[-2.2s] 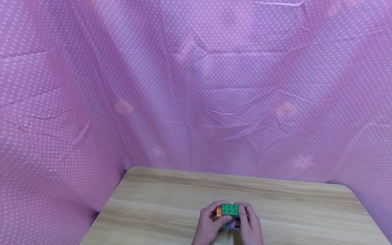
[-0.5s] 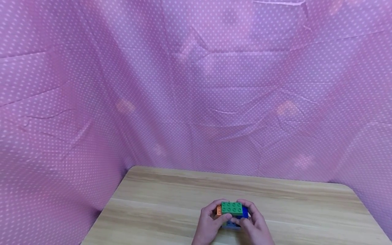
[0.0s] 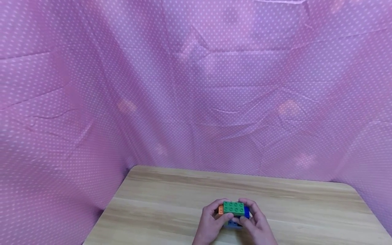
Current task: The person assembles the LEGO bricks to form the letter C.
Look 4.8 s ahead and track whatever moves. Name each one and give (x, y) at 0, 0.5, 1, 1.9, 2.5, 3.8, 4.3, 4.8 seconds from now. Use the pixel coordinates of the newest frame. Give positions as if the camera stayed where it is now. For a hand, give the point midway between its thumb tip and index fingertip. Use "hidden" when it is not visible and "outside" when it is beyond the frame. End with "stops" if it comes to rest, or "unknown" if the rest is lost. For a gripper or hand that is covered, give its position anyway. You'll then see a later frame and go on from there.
right hand: (235, 208) (239, 208) (240, 206) (237, 205) (237, 202) (237, 201) (246, 195) (244, 196)

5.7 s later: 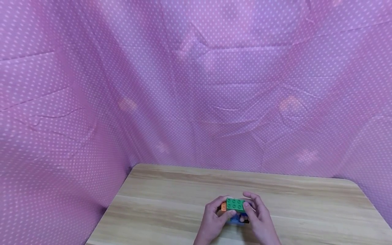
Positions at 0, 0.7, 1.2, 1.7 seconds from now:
multicolored LEGO assembly with green top: (236, 210) (236, 210) (232, 218) (232, 221)
right hand: (241, 197) (239, 198) (238, 200) (238, 205)

